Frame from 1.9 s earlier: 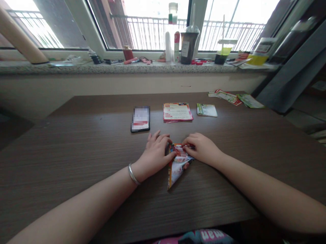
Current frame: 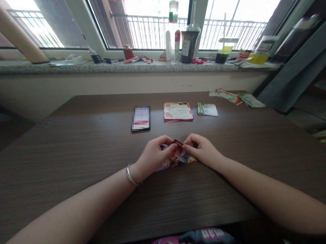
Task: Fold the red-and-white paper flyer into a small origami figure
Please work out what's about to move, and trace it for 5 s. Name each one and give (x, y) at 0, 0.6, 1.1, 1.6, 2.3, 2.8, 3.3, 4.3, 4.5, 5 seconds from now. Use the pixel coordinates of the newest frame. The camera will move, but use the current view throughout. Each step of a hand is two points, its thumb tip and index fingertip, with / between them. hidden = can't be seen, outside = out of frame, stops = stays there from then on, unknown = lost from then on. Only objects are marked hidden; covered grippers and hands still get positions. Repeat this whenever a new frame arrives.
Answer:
red-and-white printed paper flyer: (178, 155) (179, 153) (179, 154) (181, 159) (182, 165) (181, 163) (185, 156) (180, 142) stops
left hand: (177, 146)/(176, 147) (177, 146)/(175, 149) (177, 145)/(174, 149) (180, 148)/(175, 152) (179, 151)/(177, 156) (179, 149)/(176, 154) (180, 154)/(181, 153) (175, 154)/(181, 145) (175, 154)/(180, 145) (172, 157)/(179, 151)
right hand: (183, 147)/(185, 149) (182, 146)/(184, 148) (182, 147)/(183, 149) (183, 148)/(184, 150) (182, 148)/(183, 150) (181, 148)/(181, 149) (183, 142)/(184, 144) (178, 131)/(179, 133) stops

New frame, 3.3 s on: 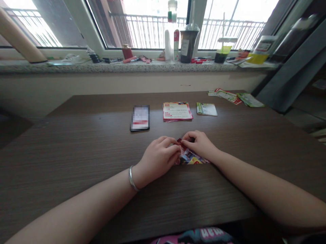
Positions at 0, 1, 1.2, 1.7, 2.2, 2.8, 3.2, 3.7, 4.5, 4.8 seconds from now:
red-and-white printed paper flyer: (184, 155) (180, 141) (180, 141) (179, 140) (176, 139) (175, 138) (175, 138) (178, 140) (178, 138) (176, 136)
left hand: (179, 153)/(180, 152) (174, 153)/(180, 144) (174, 153)/(179, 144) (171, 156)/(178, 149) (169, 158)/(177, 149) (170, 157)/(178, 147) (170, 157)/(177, 148) (170, 158)/(177, 149) (172, 158)/(178, 146) (172, 155)/(179, 146)
right hand: (183, 141)/(183, 143) (177, 130)/(178, 132) (177, 130)/(178, 132) (176, 130)/(178, 132) (182, 139)/(178, 138) (184, 152)/(175, 149) (185, 150)/(183, 151) (201, 149)/(198, 152) (194, 145)/(188, 143) (187, 149)/(179, 146)

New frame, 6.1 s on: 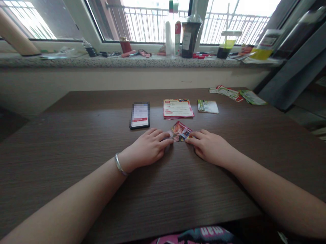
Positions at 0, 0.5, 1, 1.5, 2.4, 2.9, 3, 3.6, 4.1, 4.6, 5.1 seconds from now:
red-and-white printed paper flyer: (180, 134) (179, 135) (179, 135) (178, 135) (178, 133) (177, 132) (178, 132) (179, 133) (177, 131) (178, 144) (176, 142)
left hand: (165, 148)/(174, 142) (151, 148)/(164, 146) (145, 148)/(160, 147) (146, 149)/(157, 148) (165, 153)/(174, 143) (167, 150)/(175, 141) (167, 149)/(173, 142) (163, 146)/(163, 145) (169, 149)/(169, 150) (167, 147)/(173, 136) (171, 152)/(172, 144)
right hand: (195, 147)/(187, 142) (200, 145)/(192, 142) (200, 146)/(193, 142) (200, 145)/(192, 142) (194, 144)/(189, 140) (190, 145)/(181, 141) (192, 145)/(184, 141) (210, 138)/(206, 144) (192, 141)/(185, 136) (185, 146)/(186, 145) (184, 159)/(179, 145)

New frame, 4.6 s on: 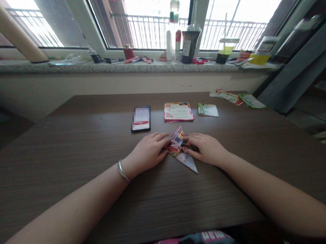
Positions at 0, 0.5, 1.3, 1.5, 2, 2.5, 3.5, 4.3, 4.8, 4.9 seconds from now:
red-and-white printed paper flyer: (179, 148) (176, 145) (178, 143) (182, 139) (184, 141) (180, 147) (180, 146) (187, 160) stops
left hand: (168, 150)/(174, 140) (172, 155)/(172, 147) (170, 152)/(167, 133) (170, 153)/(170, 135) (168, 154)/(179, 149) (171, 157)/(172, 149) (174, 157)/(177, 149) (173, 160)/(180, 151) (174, 157)/(180, 151) (172, 155)/(178, 148)
right hand: (185, 150)/(186, 148) (184, 162)/(180, 148) (190, 143)/(189, 144) (194, 137)/(198, 140) (196, 138)/(201, 137) (190, 156)/(182, 148) (195, 154)/(188, 158) (199, 149)/(200, 153) (189, 147)/(189, 148) (188, 147)/(187, 147)

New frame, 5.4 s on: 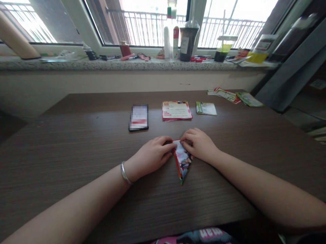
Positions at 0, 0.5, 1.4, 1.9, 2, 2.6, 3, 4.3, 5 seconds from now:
red-and-white printed paper flyer: (182, 159) (173, 159) (173, 164) (178, 167) (179, 167) (174, 153) (175, 150) (181, 158) (181, 156)
left hand: (172, 152)/(179, 146) (169, 148)/(167, 142) (167, 149)/(164, 145) (169, 148)/(169, 149) (171, 149)/(170, 150) (174, 143)/(174, 144) (175, 144)/(175, 144) (175, 151)/(172, 155) (174, 149)/(172, 152)
right hand: (183, 142)/(182, 143) (180, 153)/(173, 145) (177, 154)/(171, 149) (178, 150)/(174, 146) (178, 148)/(177, 147) (178, 147)/(177, 146) (178, 146)/(180, 145) (179, 142)/(179, 143) (180, 139)/(181, 142)

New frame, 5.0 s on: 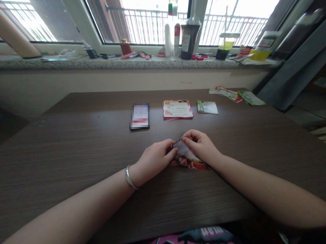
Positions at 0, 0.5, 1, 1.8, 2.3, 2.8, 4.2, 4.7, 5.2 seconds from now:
red-and-white printed paper flyer: (183, 156) (183, 147) (183, 144) (179, 137) (178, 137) (178, 136) (177, 140) (175, 141) (174, 140)
left hand: (177, 150)/(174, 152) (169, 144)/(171, 141) (178, 157)/(183, 147) (179, 159)/(178, 143) (178, 158)/(178, 142) (176, 156)/(174, 139) (175, 153)/(177, 142) (174, 149)/(173, 143) (176, 158)/(174, 141)
right hand: (182, 139)/(183, 142) (185, 134)/(185, 136) (180, 130)/(181, 132) (180, 125)/(181, 128) (181, 124)/(182, 128) (182, 124)/(182, 127) (184, 129)/(185, 131) (185, 134)/(186, 135) (185, 138)/(187, 139)

